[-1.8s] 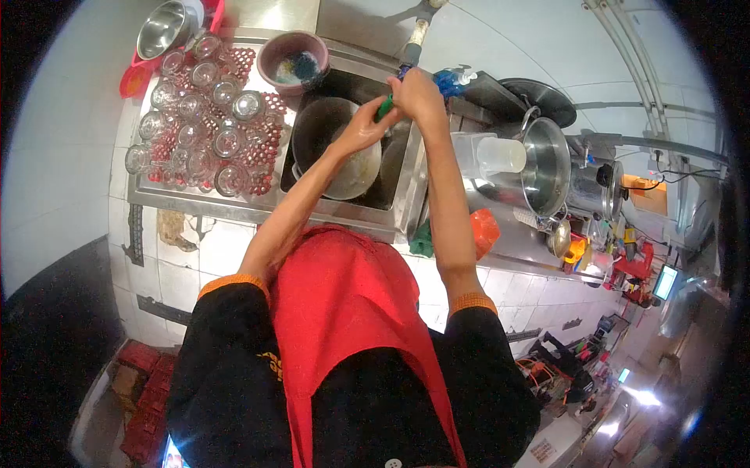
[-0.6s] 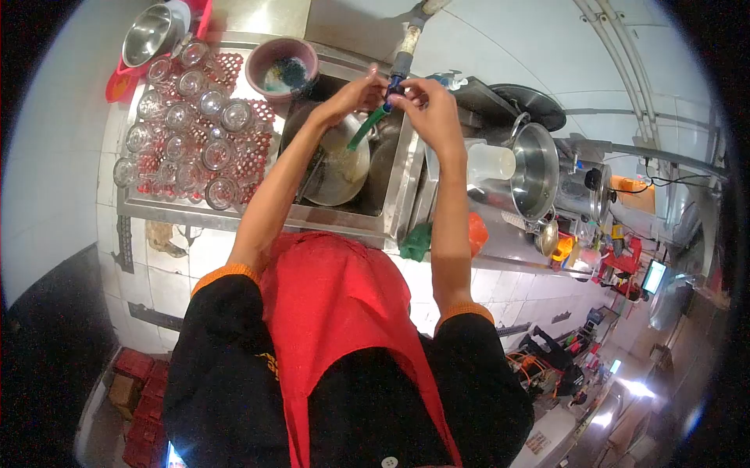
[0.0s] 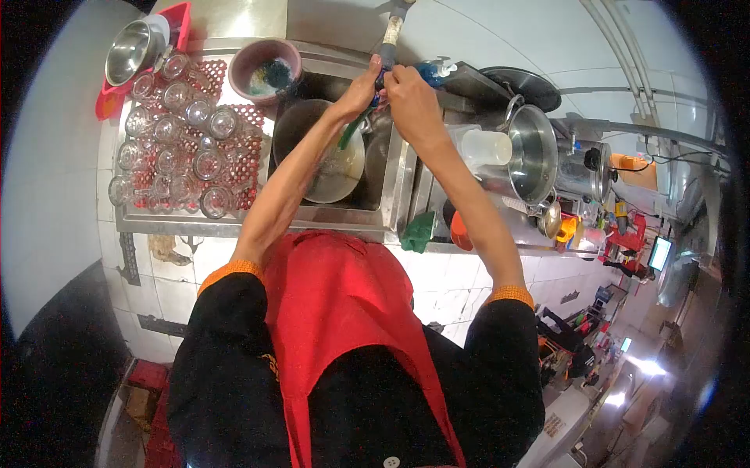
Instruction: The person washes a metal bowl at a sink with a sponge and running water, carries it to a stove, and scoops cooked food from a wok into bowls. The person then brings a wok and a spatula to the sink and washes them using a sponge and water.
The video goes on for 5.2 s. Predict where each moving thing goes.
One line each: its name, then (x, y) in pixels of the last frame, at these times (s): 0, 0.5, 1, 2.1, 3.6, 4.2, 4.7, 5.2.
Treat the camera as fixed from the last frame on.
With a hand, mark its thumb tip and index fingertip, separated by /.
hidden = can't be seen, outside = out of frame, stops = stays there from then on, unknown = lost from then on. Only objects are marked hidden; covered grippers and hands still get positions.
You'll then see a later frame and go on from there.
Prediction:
left hand: (376, 56)/(385, 92) (376, 54)/(395, 72) (367, 59)/(389, 88) (375, 80)/(380, 108) (379, 89)/(389, 111) (371, 82)/(377, 118) (378, 87)/(384, 117) (384, 93)/(388, 113)
right hand: (384, 91)/(387, 86) (381, 86)/(386, 91) (379, 97)/(389, 96) (382, 100)/(385, 92) (377, 94)/(388, 103) (403, 96)/(399, 84) (388, 100)/(394, 95) (383, 96)/(383, 100)

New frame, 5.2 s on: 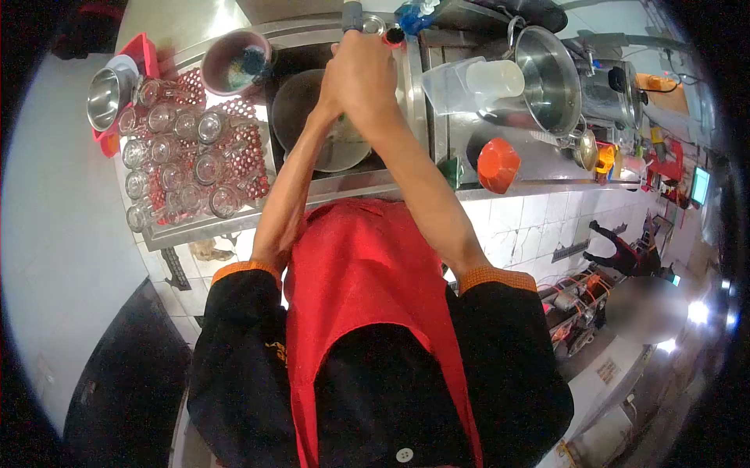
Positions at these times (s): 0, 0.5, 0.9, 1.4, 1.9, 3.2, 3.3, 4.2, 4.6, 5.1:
black tap handle: (351, 47) (352, 49) (350, 52) (350, 56) (351, 60) (350, 64) (350, 65) (359, 51) (348, 51) (357, 51)
left hand: (347, 48)/(366, 67) (333, 45)/(356, 80) (332, 48)/(355, 81) (358, 60)/(370, 60) (331, 47)/(362, 72) (328, 50)/(364, 66) (329, 50)/(363, 68) (328, 47)/(352, 84) (329, 49)/(352, 84) (344, 50)/(363, 71)
right hand: (344, 52)/(348, 56) (374, 47)/(357, 34) (372, 59)/(348, 40) (347, 75)/(361, 54) (360, 74)/(337, 58) (347, 81)/(342, 57) (345, 80)/(342, 58) (376, 59)/(360, 38) (359, 54)/(346, 42) (345, 56)/(355, 43)

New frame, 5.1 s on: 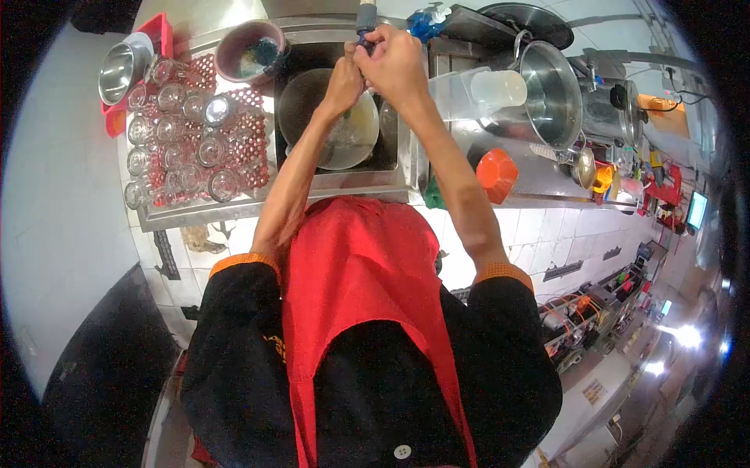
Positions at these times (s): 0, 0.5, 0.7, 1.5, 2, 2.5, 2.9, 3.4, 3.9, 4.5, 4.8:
long metal spatula: hidden hidden hidden hidden (331, 124) (309, 150) (304, 160) (311, 162) (317, 161) (326, 160) (330, 150)
dark green scouring pad: (265, 53) (265, 53) (265, 53) (265, 53) (260, 59) (262, 86) (310, 129) (349, 107) (318, 119) (322, 120) (347, 120)
left hand: (356, 44)/(372, 68) (342, 35)/(367, 76) (339, 34)/(356, 71) (333, 135)/(325, 128) (339, 133)/(333, 130) (314, 143)/(312, 140) (302, 170)/(303, 165) (306, 169)/(306, 172) (312, 163)/(320, 172) (321, 162)/(328, 168) (326, 155)/(334, 165)
right hand: (357, 50)/(367, 39) (356, 62)/(373, 46) (378, 91)/(381, 88) (312, 141)/(311, 129) (259, 51)/(259, 52) (273, 88)/(272, 69) (317, 131)/(310, 118) (353, 113)/(353, 106) (330, 121)/(325, 117) (333, 126)/(329, 117) (338, 114)/(344, 121)

